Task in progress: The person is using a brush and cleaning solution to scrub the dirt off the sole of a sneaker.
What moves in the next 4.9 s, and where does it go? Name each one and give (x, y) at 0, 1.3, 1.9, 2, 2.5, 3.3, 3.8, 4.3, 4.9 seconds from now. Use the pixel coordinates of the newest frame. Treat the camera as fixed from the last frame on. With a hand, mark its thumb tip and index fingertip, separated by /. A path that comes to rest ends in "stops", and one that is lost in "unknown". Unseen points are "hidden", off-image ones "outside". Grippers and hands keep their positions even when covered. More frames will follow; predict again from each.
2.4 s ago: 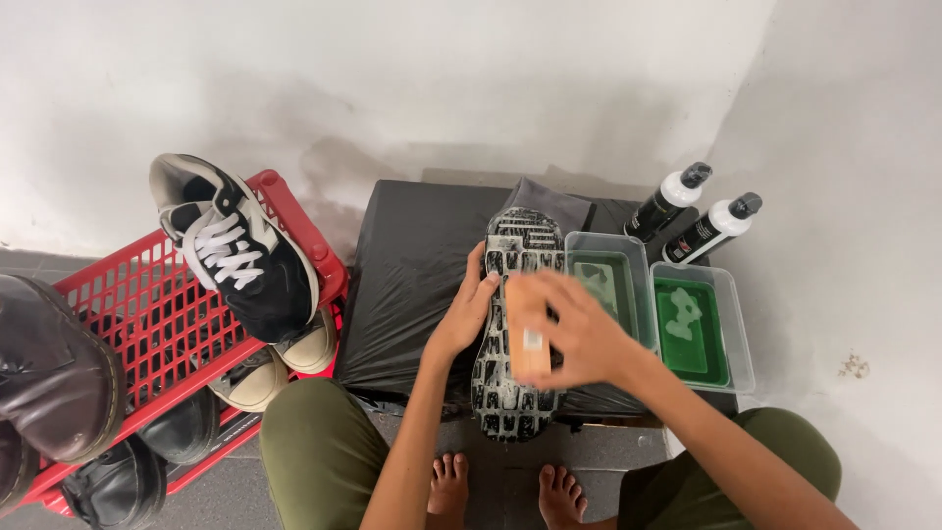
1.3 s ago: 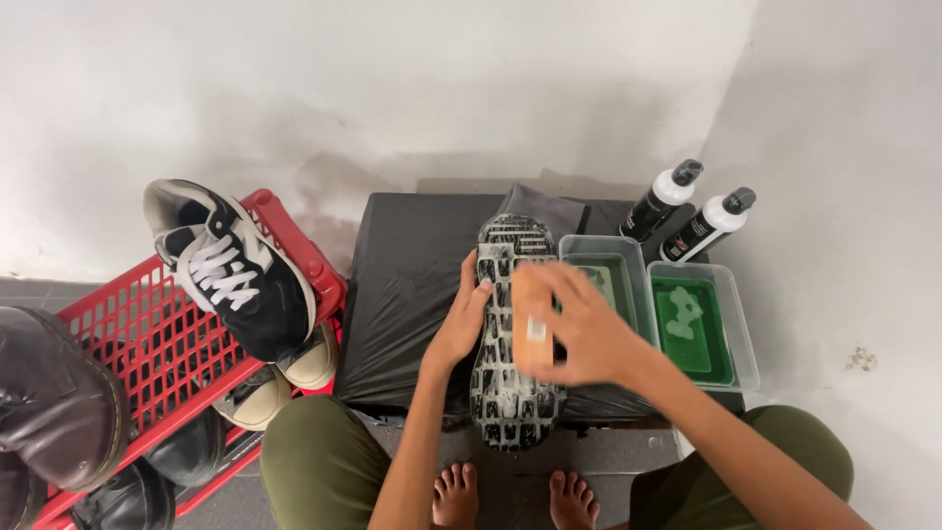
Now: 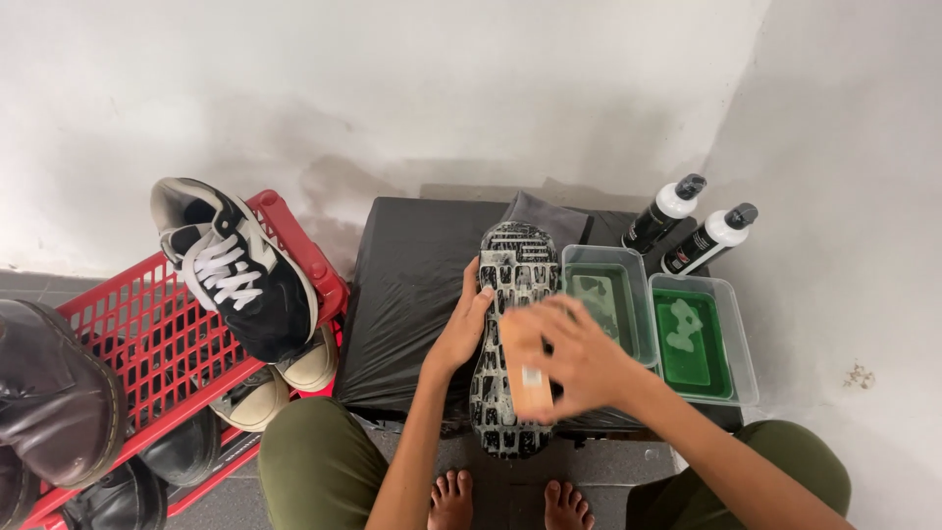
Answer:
wooden scrub brush: (527, 365) (546, 333) (534, 364) (537, 317) (524, 271) (525, 269) (530, 274) (537, 262) (533, 267)
sneaker with soapy black treaded sole: (515, 339) (514, 335) (515, 338) (516, 341) (519, 344) (518, 352) (520, 368) stops
left hand: (488, 281)/(477, 253) (491, 282)/(478, 253) (491, 282)/(478, 255) (493, 284)/(480, 255) (489, 286)/(477, 258) (483, 290)/(475, 262) (489, 300)/(484, 269) (490, 301)/(485, 273) (491, 306)/(490, 275)
right hand: (520, 413)/(500, 352) (535, 384)/(529, 317) (530, 420)/(513, 358) (526, 366)/(518, 303) (512, 316)/(508, 253) (536, 296)/(522, 279) (546, 287)/(527, 286) (556, 275)/(534, 272) (546, 283)/(526, 274)

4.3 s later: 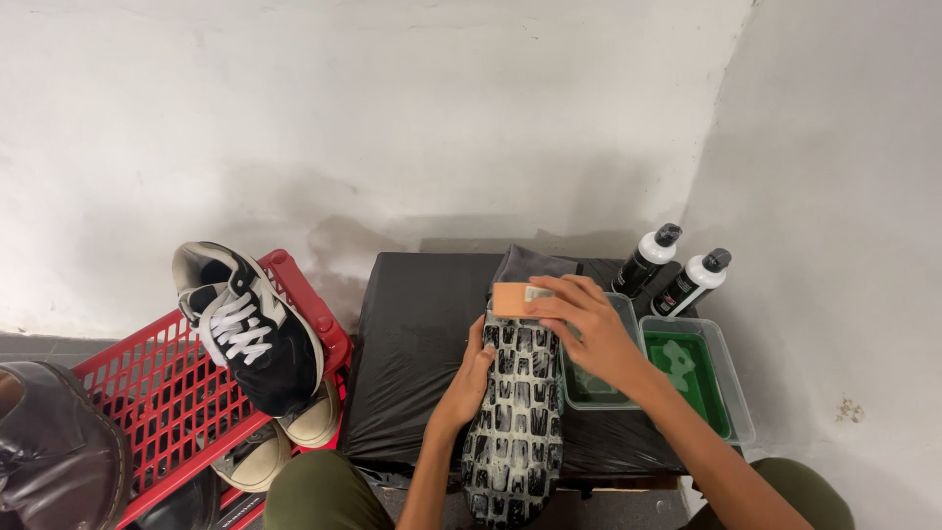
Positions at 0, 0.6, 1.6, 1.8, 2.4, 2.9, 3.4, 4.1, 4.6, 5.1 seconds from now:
wooden scrub brush: (527, 300) (524, 305) (517, 295) (540, 296) (535, 308) (537, 316) (529, 346) (520, 361) (511, 390) (523, 368)
sneaker with soapy black treaded sole: (517, 405) (521, 404) (522, 399) (523, 397) (522, 396) (520, 393) (515, 388) stops
right hand: (545, 313)/(525, 310) (537, 320)/(517, 312) (529, 310)/(507, 304) (554, 314)/(537, 305) (534, 357)/(515, 291) (521, 364)/(523, 279) (506, 396)/(512, 306) (498, 409)/(501, 322) (491, 444)/(489, 354) (502, 419)/(505, 327)

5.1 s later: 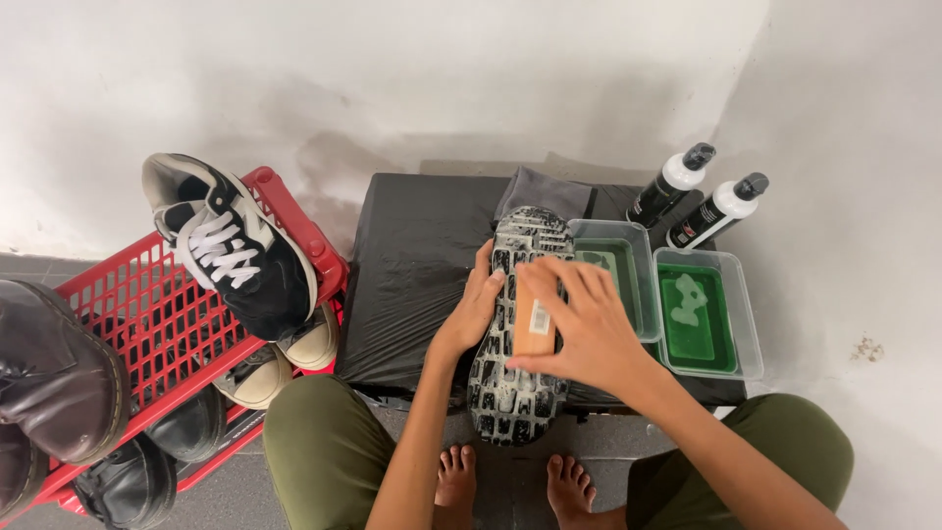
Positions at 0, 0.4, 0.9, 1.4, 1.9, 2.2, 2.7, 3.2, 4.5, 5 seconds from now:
wooden scrub brush: (534, 311) (533, 311) (527, 329) (514, 350) (500, 368) (507, 355) (499, 368) (491, 376) (503, 358) (501, 374)
sneaker with soapy black treaded sole: (523, 325) (523, 326) (524, 321) (524, 318) (524, 313) (526, 308) (528, 306) (529, 297) stops
right hand: (510, 363)/(516, 267) (499, 359)/(517, 269) (499, 378)/(512, 290) (481, 401)/(487, 319) (480, 418)/(481, 338) (484, 402)/(488, 324) (476, 407)/(484, 338) (477, 421)/(475, 352) (482, 401)/(487, 331) (481, 417)/(486, 353)

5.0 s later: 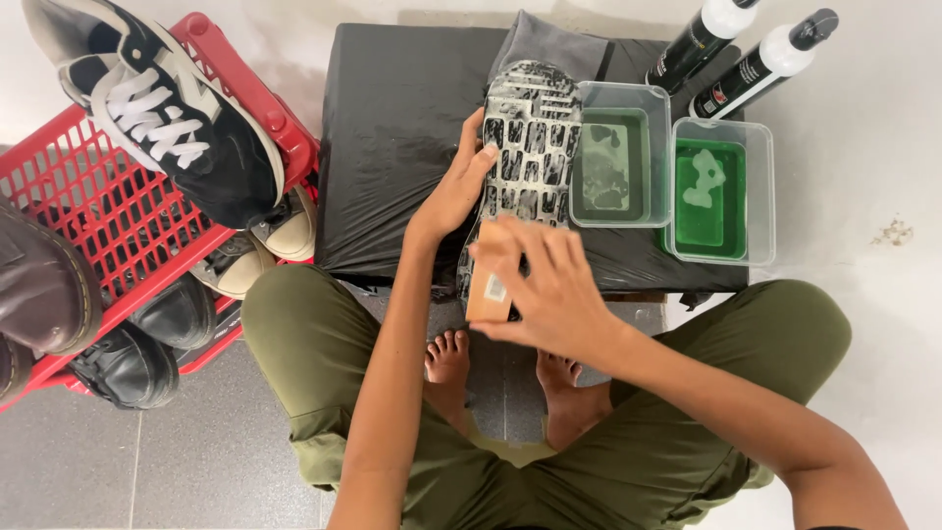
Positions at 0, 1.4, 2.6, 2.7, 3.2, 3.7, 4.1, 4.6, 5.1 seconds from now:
wooden scrub brush: (493, 274) (486, 307) (515, 298) (522, 289) (545, 250) (539, 247) (540, 223) (552, 170) (537, 168)
sneaker with soapy black treaded sole: (525, 188) (525, 189) (525, 198) (524, 198) (522, 199) (519, 202) (517, 208) stops
right hand: (471, 319)/(475, 250) (475, 345)/(473, 291) (488, 340)/(498, 273) (497, 335)/(504, 262) (517, 299)/(526, 224) (518, 298)/(522, 228) (517, 281)/(523, 205) (524, 226)/(535, 144) (509, 228)/(517, 138)

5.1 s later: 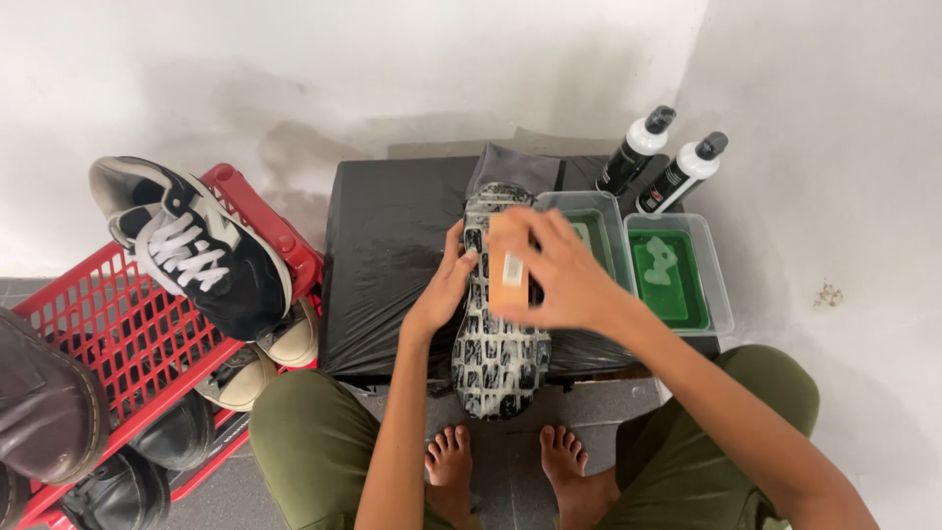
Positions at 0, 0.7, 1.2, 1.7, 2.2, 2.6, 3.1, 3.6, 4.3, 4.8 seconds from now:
wooden scrub brush: (508, 265) (540, 272) (537, 325) (527, 318) (526, 285) (515, 246) (492, 269) (506, 245) (511, 275) (508, 308)
right hand: (489, 316)/(489, 242) (526, 326)/(518, 250) (522, 376)/(510, 305) (512, 370)/(505, 296) (501, 330)/(504, 257) (498, 295)/(488, 222) (488, 322)/(473, 248) (495, 294)/(490, 215) (492, 325)/(493, 242) (495, 356)/(491, 280)

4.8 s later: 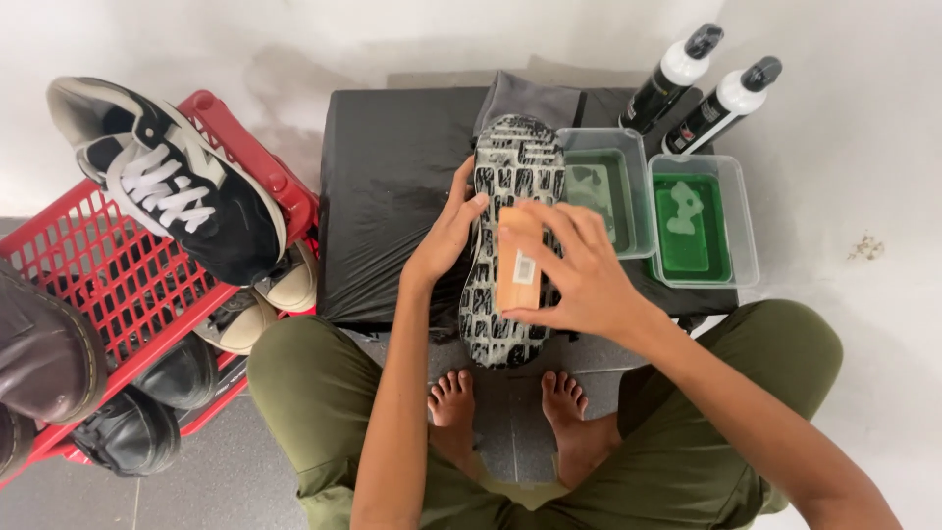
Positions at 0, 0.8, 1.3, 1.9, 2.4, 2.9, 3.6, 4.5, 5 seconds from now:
wooden scrub brush: (518, 262) (513, 283) (518, 276) (522, 238) (521, 249) (526, 224) (546, 297) (549, 266) (541, 286)
sneaker with soapy black treaded sole: (511, 243) (512, 234) (511, 237) (511, 244) (511, 248) (511, 245) (510, 241) (493, 234) (496, 226)
left hand: (488, 188)/(475, 153) (485, 189)/(475, 152) (486, 188)/(474, 150) (486, 189)/(474, 153) (488, 188)/(477, 153) (486, 187)/(475, 152) (488, 188)/(475, 151) (458, 180)/(440, 151) (462, 174)/(444, 151)
right hand: (503, 313)/(501, 231) (493, 331)/(490, 256) (500, 328)/(493, 246) (504, 292)/(495, 213) (506, 301)/(498, 220) (514, 278)/(511, 192) (535, 345)/(518, 277) (531, 317)/(528, 240) (527, 336)/(513, 262)

